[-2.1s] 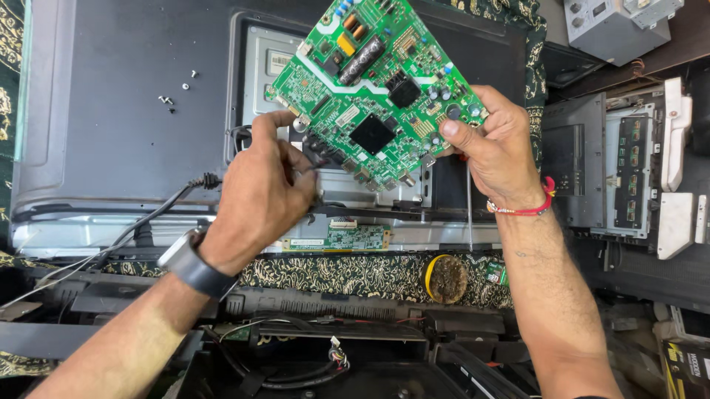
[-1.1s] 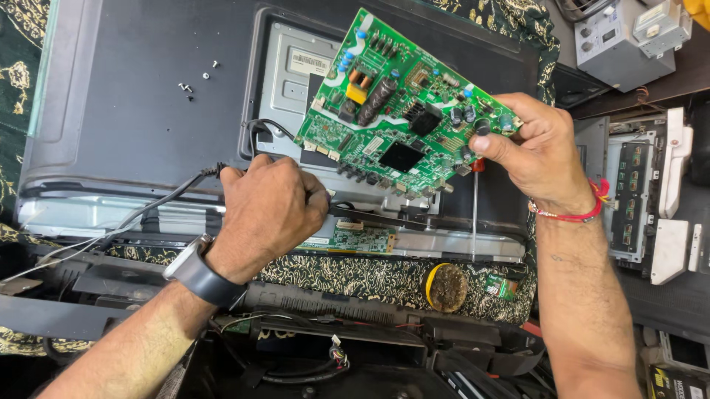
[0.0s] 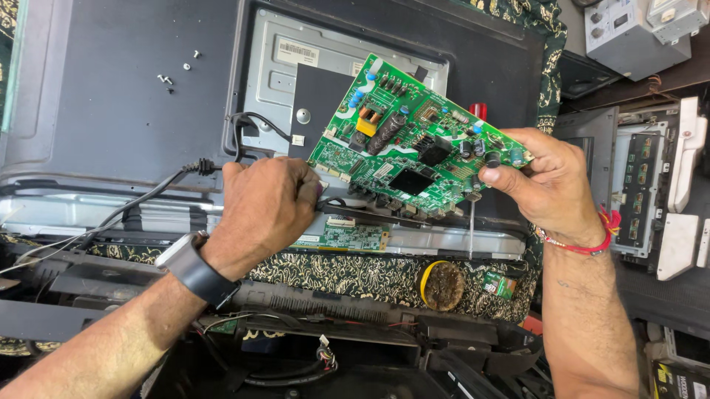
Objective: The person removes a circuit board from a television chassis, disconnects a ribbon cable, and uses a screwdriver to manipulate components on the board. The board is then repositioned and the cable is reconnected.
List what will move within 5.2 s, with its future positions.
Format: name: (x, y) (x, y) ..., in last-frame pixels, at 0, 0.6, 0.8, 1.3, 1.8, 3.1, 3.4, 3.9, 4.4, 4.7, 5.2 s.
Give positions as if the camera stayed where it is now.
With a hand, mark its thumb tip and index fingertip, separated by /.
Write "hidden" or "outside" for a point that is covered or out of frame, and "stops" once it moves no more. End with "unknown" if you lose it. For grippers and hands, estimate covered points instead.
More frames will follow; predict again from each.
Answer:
green circuit board: (413, 142) (406, 156) (408, 150) (403, 174) (403, 179) (408, 142) (420, 133) (430, 132) stops
left hand: (314, 188)/(313, 197) (314, 189)/(312, 194) (314, 188)/(313, 192) (313, 192)/(309, 192) (314, 188)/(306, 193) (309, 191)/(309, 197) (301, 186)/(305, 190) (308, 187)/(328, 188) (314, 189)/(326, 185) (318, 189)/(315, 183) (325, 190)/(314, 179)
right hand: (485, 172)/(486, 140) (477, 186)/(478, 157) (481, 187)/(486, 157) (483, 195)/(481, 171) (477, 199)/(475, 176) (480, 182)/(486, 152) (491, 175)/(498, 144) (499, 177)/(508, 147) (501, 180)/(510, 154) stops

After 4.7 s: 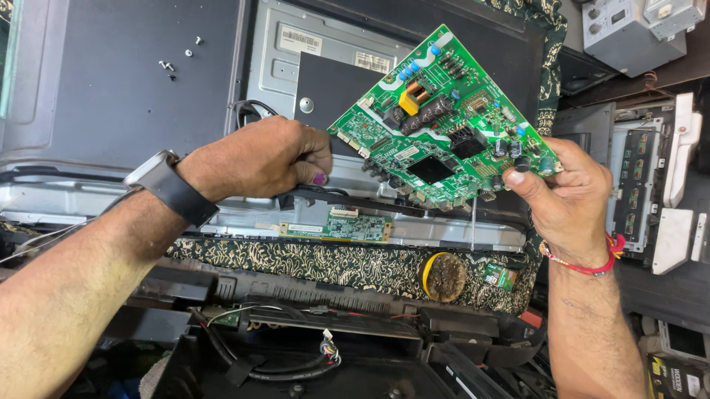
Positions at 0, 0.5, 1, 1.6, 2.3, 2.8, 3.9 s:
green circuit board: (440, 124) (440, 126) (435, 127) (441, 121) (446, 118) (421, 111) (387, 111)
black ribbon cable: (335, 191) (339, 192) (334, 190) (336, 191) (335, 193) (328, 191) (310, 182)
left hand: (322, 181)/(318, 174) (328, 181)/(317, 170) (322, 184)/(322, 186) (321, 183)/(315, 173) (313, 180)/(310, 188) (301, 183)/(301, 193) (290, 182)/(272, 142)
right hand: (509, 173)/(519, 149) (507, 174)/(518, 146) (505, 174)/(516, 145) (510, 167)/(521, 142) (521, 157)/(528, 120) (499, 124)/(502, 80) (459, 110)/(451, 71)

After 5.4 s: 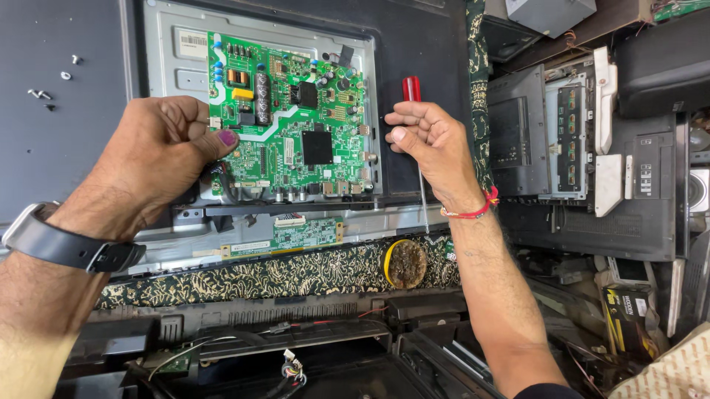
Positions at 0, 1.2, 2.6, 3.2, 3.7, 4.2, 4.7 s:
green circuit board: (288, 120) (302, 122) (298, 136) (295, 132) (298, 128) (282, 121) (282, 121)
black ribbon cable: (224, 186) (224, 186) (224, 186) (224, 186) (224, 186) (254, 209) (255, 205)
left hand: (233, 137)/(203, 156) (256, 163)/(211, 112) (205, 146)/(224, 119) (179, 144)/(179, 122) (253, 209)/(225, 148) (233, 230)/(229, 215) (219, 241)/(239, 207)
right hand: (396, 131)/(395, 109) (388, 138)/(384, 116) (316, 132)/(317, 77) (314, 115)/(308, 68) (330, 94)/(325, 60) (304, 149)/(310, 103) (283, 232)/(280, 197)

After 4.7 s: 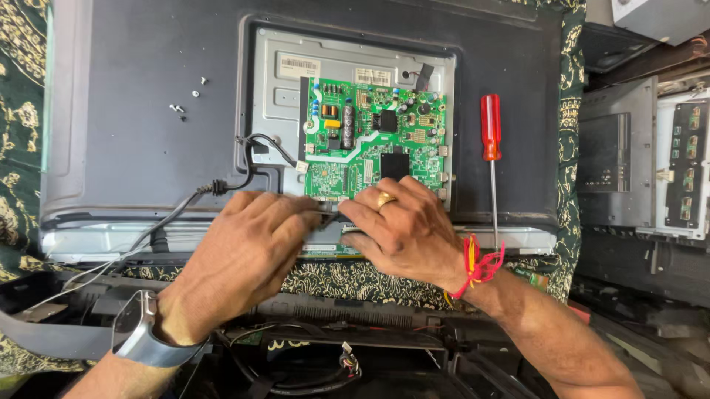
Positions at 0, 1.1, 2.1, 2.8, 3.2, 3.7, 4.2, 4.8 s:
red-handled screwdriver: (491, 158) (537, 154) (231, 236) (207, 237) (139, 273) (143, 289) (125, 360) (129, 348)
black ribbon cable: (330, 219) (258, 242) stops
left hand: (295, 245)/(315, 218) (276, 223)/(291, 188) (267, 219)/(282, 203) (257, 220)/(279, 203) (261, 237)/(287, 205) (269, 220)/(262, 219) (249, 266)/(257, 210) (287, 242)/(255, 211)
right hand: (348, 243)/(349, 212) (585, 157)/(694, 58) (297, 243)/(306, 189) (289, 238)/(282, 178) (256, 290)/(250, 239) (274, 262)/(244, 217) (230, 319)/(185, 280) (246, 306)/(217, 244)

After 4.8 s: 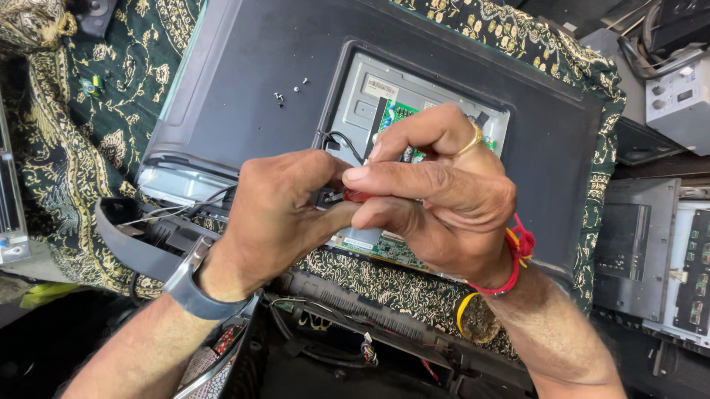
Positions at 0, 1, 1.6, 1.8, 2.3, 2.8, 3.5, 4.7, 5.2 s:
red-handled screwdriver: (355, 194) (358, 180) (352, 166) (368, 192) (360, 165) (571, 131) (559, 160) (545, 144) (545, 144)
long black plastic bracket: (403, 216) (403, 216) (403, 216) (385, 212) (352, 205) (386, 221) (397, 222) (553, 161) (519, 162)
left hand: (372, 207)/(354, 175) (339, 199)/(351, 175) (339, 200)/(334, 173) (335, 208)/(319, 193) (326, 201)/(311, 196) (323, 201)/(313, 199) (276, 138)/(257, 127) (362, 187)/(342, 188) (362, 233)/(367, 222)
right hand: (361, 231)/(355, 176) (389, 197)/(355, 136) (340, 197)/(341, 161) (330, 207)/(330, 182) (343, 188)/(337, 169) (523, 153)/(524, 142) (534, 199)/(551, 195) (539, 227)/(547, 238) (516, 205)/(529, 211)

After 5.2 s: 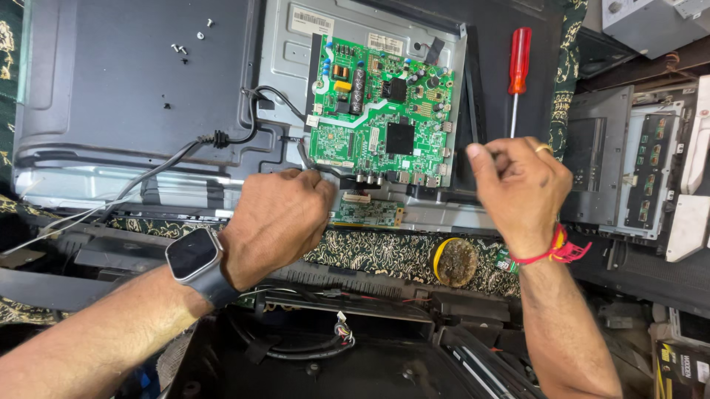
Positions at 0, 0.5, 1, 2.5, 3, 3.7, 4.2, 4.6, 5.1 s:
black ribbon cable: (311, 162) (321, 167) (353, 146) (331, 148) (331, 147) (325, 146) (339, 139) (359, 147) (353, 148)
left hand: (312, 210)/(315, 196) (321, 193)/(310, 189) (333, 188)/(327, 194) (314, 175)/(305, 161) (312, 173)/(302, 174) (316, 176)/(306, 171) (320, 152)/(313, 135) (353, 143)/(357, 125) (346, 161)/(337, 151)
right hand: (474, 149)/(488, 152) (339, 175)/(330, 148) (349, 165)/(361, 160) (330, 170)/(341, 157) (330, 170)/(343, 157) (321, 168)/(341, 149) (346, 167)/(355, 126) (394, 132)/(397, 105) (368, 153)/(357, 133)

